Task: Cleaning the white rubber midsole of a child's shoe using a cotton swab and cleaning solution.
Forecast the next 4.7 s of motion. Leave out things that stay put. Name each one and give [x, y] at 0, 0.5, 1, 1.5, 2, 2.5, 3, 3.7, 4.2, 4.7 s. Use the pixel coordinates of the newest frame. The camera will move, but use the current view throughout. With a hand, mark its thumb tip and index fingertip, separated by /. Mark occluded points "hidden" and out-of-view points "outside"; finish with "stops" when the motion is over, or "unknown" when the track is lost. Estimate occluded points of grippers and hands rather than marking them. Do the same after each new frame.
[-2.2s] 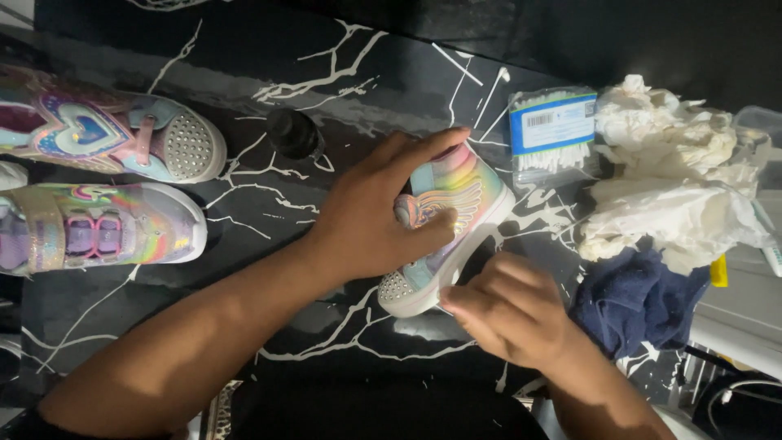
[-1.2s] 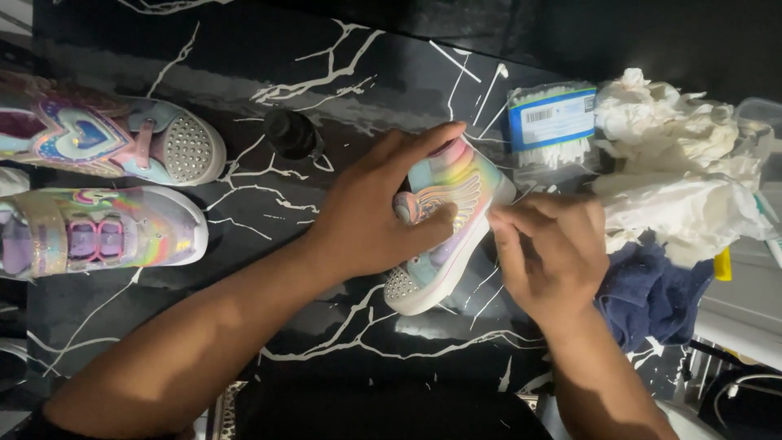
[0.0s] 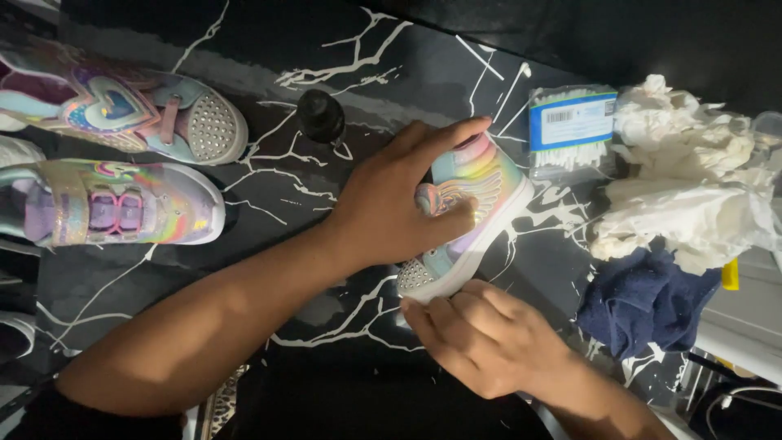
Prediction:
white cotton swab: hidden hidden [513, 208] [513, 216] [502, 229] hidden hidden hidden hidden [507, 220]
right hand: [417, 315]/[410, 302] [487, 257]/[487, 243] [534, 218]/[521, 209] [524, 227]/[520, 212] [506, 233]/[509, 224] [503, 235]/[501, 228] [505, 229]/[498, 219] [520, 224]/[514, 217] [524, 221]/[522, 214] [521, 226]/[516, 218]

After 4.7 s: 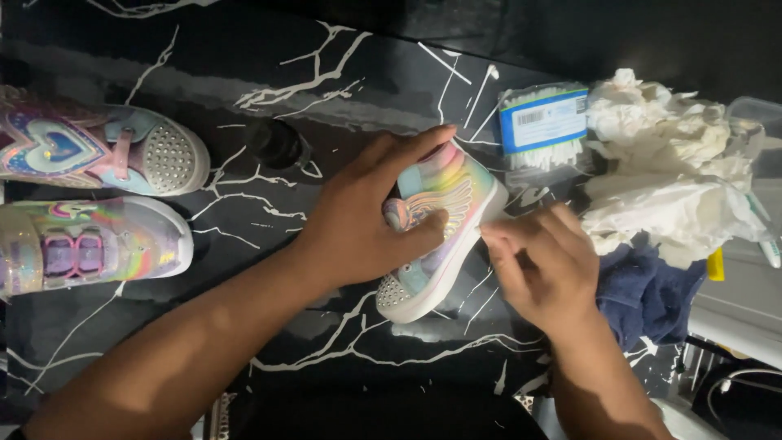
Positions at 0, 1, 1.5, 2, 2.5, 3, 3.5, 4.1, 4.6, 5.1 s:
rainbow high-top child's sneaker with wing: [441, 230] [443, 229] [442, 229] [439, 236] [427, 253] [423, 254] [430, 253] stops
blue-labelled bag of cotton swabs: [544, 130] [544, 130] [544, 130] [544, 130] [544, 130] [542, 125] [540, 120] [542, 115] [555, 106] [557, 103]
white cotton swab: [480, 230] [479, 231] [516, 218] [550, 205] [503, 147] [441, 70] [497, 112] stops
left hand: [438, 221]/[449, 128] [439, 221]/[448, 128] [437, 220]/[450, 127] [429, 227]/[449, 140] [425, 247]/[450, 161] [424, 247]/[453, 160] [427, 244]/[456, 160] stops
right hand: [494, 236]/[490, 227] [489, 237]/[482, 230] [468, 259]/[469, 255] [530, 201]/[531, 201] [511, 196]/[513, 197] [473, 97]/[461, 78] [541, 166]/[546, 145] [576, 175]/[545, 146] [553, 162]/[535, 148] [543, 149]/[544, 146]

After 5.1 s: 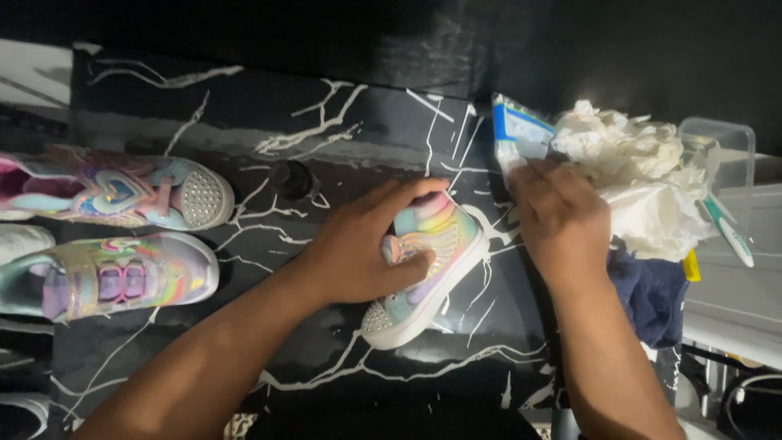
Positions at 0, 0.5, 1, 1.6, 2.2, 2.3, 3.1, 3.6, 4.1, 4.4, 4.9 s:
rainbow high-top child's sneaker with wing: [426, 268] [426, 268] [426, 269] [425, 268] [429, 267] [436, 266] [436, 266] [416, 259] [421, 233] [417, 236] [415, 241]
small black spray bottle: [292, 180] [292, 180] [292, 180] [292, 180] [292, 180] [292, 180] [316, 140] [347, 159] [352, 199] [297, 244] hidden
blue-labelled bag of cotton swabs: [522, 134] [515, 131] [501, 140] stops
left hand: [423, 260]/[444, 186] [423, 258]/[443, 185] [425, 259]/[445, 187] [423, 260]/[444, 185] [433, 265]/[443, 174] [430, 263]/[446, 185] [337, 160]/[324, 108] [355, 161]/[358, 90] [361, 200]/[384, 145] [328, 249]/[340, 180] [334, 282]/[339, 238]
right hand: [518, 174]/[518, 171] [538, 172]/[554, 171] [599, 200]/[606, 202] [481, 201]/[483, 190] [521, 197]/[504, 187] [540, 204]/[516, 182] [547, 217]/[530, 237] [425, 286]/[486, 253] [417, 282]/[482, 238] [419, 283]/[478, 211] [422, 286]/[476, 217]

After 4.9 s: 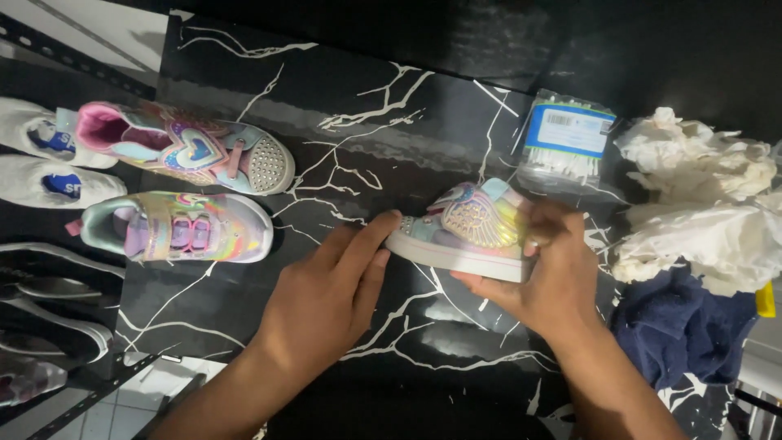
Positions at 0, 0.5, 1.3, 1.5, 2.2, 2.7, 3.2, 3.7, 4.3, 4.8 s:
rainbow high-top child's sneaker with wing: [462, 232] [463, 232] [458, 231] [458, 230] [457, 228] [457, 228] [458, 230] [460, 233] [462, 222] [481, 208]
small black spray bottle: hidden hidden hidden [392, 274] [447, 280] [434, 277] [399, 239] [340, 175] [400, 130] [400, 130]
left hand: [383, 259]/[393, 218] [383, 261]/[391, 224] [408, 271]/[415, 235] [418, 281]/[433, 242] [430, 310]/[478, 262] [424, 290]/[467, 254] [402, 272]/[403, 231] [364, 179]/[350, 140] [433, 153]/[394, 58] [469, 268]/[498, 240]
right hand: [462, 278]/[528, 216] [460, 277]/[528, 254] [460, 279]/[523, 237] [461, 279]/[522, 257] [469, 274]/[524, 262] [469, 279]/[526, 257] [460, 279]/[527, 221] [475, 276]/[522, 219] [492, 233]/[534, 242] [488, 235]/[538, 264]

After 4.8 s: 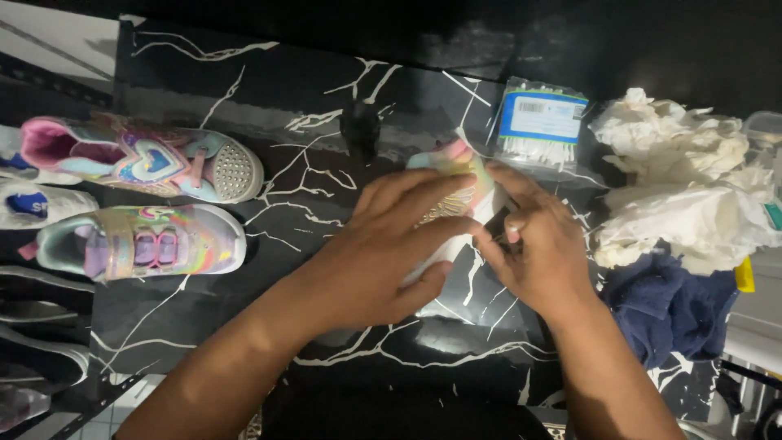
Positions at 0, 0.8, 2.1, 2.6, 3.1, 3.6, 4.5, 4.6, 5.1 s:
rainbow high-top child's sneaker with wing: [455, 202] [456, 204] [464, 204] [465, 204] [465, 201] [465, 204] [472, 221] [471, 217] [464, 243]
white cotton swab: hidden hidden [496, 264] [483, 245] [465, 285] [492, 255] [520, 223] [516, 231] [542, 207]
left hand: [445, 264]/[473, 233] [475, 275]/[478, 238] [445, 249]/[480, 222] [438, 249]/[479, 222] [445, 249]/[474, 232] [447, 249]/[474, 229] [450, 273]/[466, 264] [439, 269]/[460, 272] [379, 136]/[365, 90]
right hand: [466, 228]/[518, 254] [545, 223]/[545, 234] [485, 268]/[476, 260] [486, 248]/[484, 243] [469, 280]/[467, 284] [476, 257]/[476, 255] [527, 221]/[525, 219] [520, 226]/[516, 228] [546, 208]/[541, 209]

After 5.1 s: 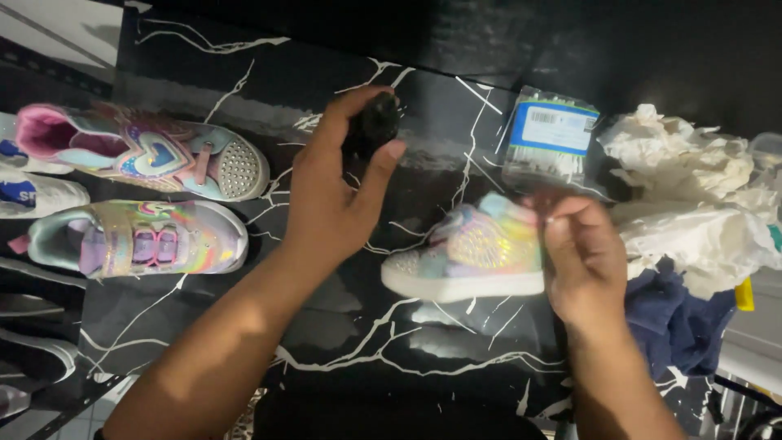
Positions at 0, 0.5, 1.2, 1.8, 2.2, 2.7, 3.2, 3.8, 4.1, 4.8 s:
rainbow high-top child's sneaker with wing: [470, 253] [492, 244] [492, 240] [494, 242] [496, 241] [497, 240] [491, 239] [491, 238] [488, 239] [497, 260]
small black spray bottle: [373, 125] [369, 156] hidden hidden hidden hidden [474, 302] [420, 217] [378, 151] [378, 125]
white cotton swab: [550, 220] [568, 206] [570, 209] [571, 211] [571, 211] [571, 211] [569, 211] [570, 209] [565, 208] [577, 235]
left hand: [395, 144]/[382, 96] [386, 171]/[372, 79] [424, 267]/[429, 218] [444, 280]/[459, 235] [413, 302]/[482, 252] [443, 294]/[501, 259] [454, 301]/[514, 279] [453, 297]/[459, 251] [410, 151]/[404, 119] [491, 319]/[507, 197]
right hand: [554, 221]/[549, 222] [580, 214]/[576, 209] [584, 216]/[578, 212] [582, 217]/[575, 214] [585, 218]/[575, 213] [584, 219]/[576, 214] [581, 219]/[574, 214] [581, 217]/[574, 213] [580, 210]/[571, 211] [579, 233]/[563, 235]

